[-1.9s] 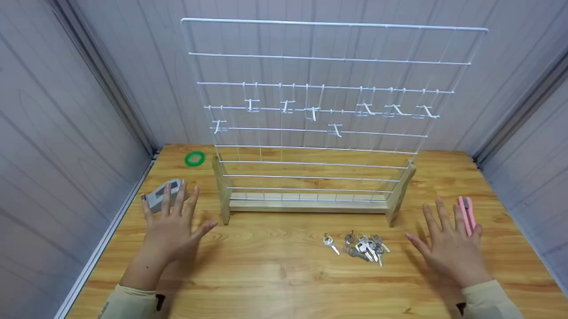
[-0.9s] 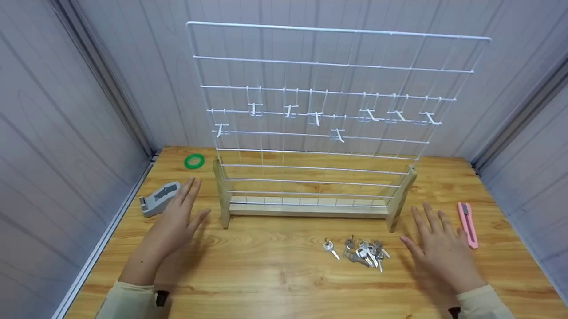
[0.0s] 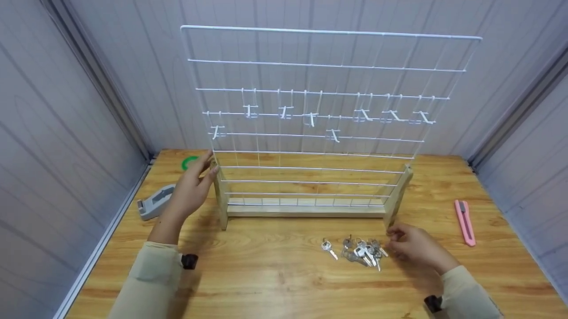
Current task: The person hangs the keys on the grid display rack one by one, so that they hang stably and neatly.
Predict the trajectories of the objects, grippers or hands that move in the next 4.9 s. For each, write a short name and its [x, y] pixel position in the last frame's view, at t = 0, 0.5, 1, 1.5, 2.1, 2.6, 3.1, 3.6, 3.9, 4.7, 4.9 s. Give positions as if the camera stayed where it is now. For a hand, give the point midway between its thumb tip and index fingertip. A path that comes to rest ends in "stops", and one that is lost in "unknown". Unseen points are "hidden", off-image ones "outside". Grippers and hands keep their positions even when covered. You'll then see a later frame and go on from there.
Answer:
silver key with small ring: hidden hidden [366, 244] [369, 242] [371, 242] [366, 236] [343, 232] [307, 216] [275, 199] [225, 165] [219, 158]
right hand: [384, 238] [371, 239] [370, 241] [369, 240] [370, 239] [360, 226] [336, 219] [300, 202] [267, 185] [219, 150] [214, 145]

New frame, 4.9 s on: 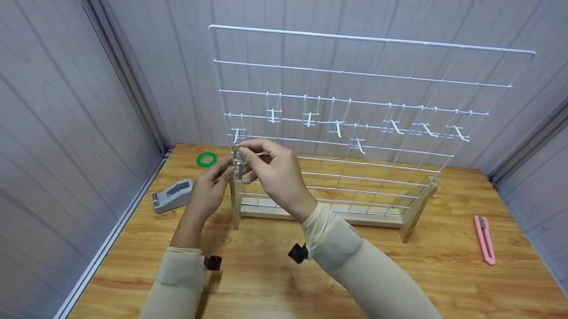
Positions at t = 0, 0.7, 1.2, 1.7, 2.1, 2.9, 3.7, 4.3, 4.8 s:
silver key with small ring: [238, 160] [237, 155] [237, 151] stops
right hand: [235, 149] [235, 141] [236, 140] [239, 150] [266, 170] [345, 226] [337, 246] [334, 249] [333, 253]

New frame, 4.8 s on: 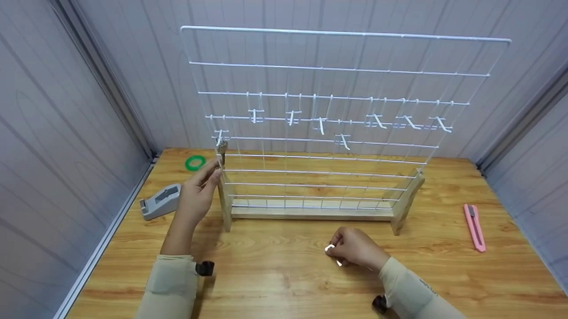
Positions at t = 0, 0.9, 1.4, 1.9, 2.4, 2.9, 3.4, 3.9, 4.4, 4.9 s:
silver key with small ring: [332, 253] [331, 252] [323, 247] [318, 233] [303, 213] [286, 193] [259, 155] [250, 138] [250, 135] [250, 130]
right hand: [326, 250] [323, 248] [317, 245] [310, 227] [304, 207] [289, 185] [263, 147] [252, 128] [250, 125] [252, 122]

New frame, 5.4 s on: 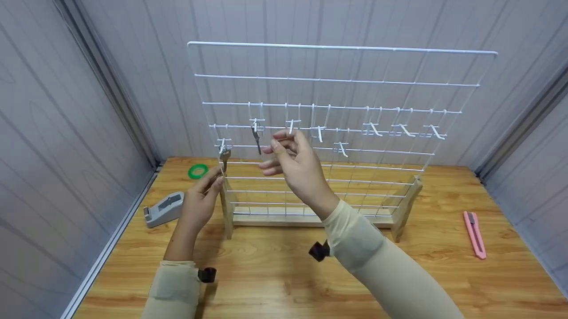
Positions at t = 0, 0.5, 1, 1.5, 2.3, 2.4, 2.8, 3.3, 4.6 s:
silver key with larger ring: hidden [352, 254] [352, 254] [351, 253] [348, 255] [348, 254] [347, 252] [347, 251] [313, 214]
right hand: [270, 138] [311, 171] [342, 223] [355, 245] [350, 248] [350, 247] [349, 245] [345, 240] [316, 202]

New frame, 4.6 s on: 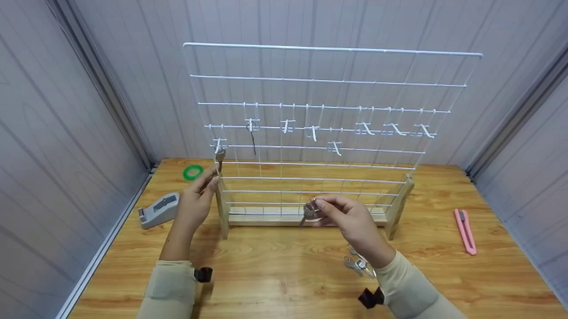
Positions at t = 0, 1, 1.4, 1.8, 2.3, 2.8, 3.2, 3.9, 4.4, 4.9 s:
silver key with larger ring: [308, 212] [289, 162] [290, 156] [285, 151] [285, 145] stops
right hand: [311, 201] [289, 145] [284, 136] [281, 134] [284, 131] [285, 130] [290, 137] [330, 188] [355, 233] [349, 249]

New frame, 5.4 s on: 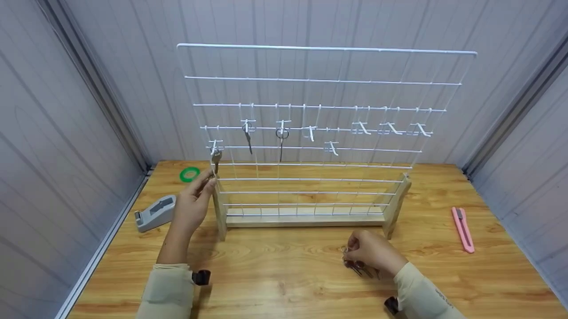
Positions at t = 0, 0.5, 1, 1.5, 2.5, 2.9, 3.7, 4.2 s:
silver square-headed key with ring: [349, 256] [348, 261] [346, 266] [345, 264] [343, 265] [342, 258] [332, 251] [326, 233]
right hand: [343, 252] [343, 253] [341, 257] [341, 260] [338, 258] [338, 249] [332, 238] [327, 216]

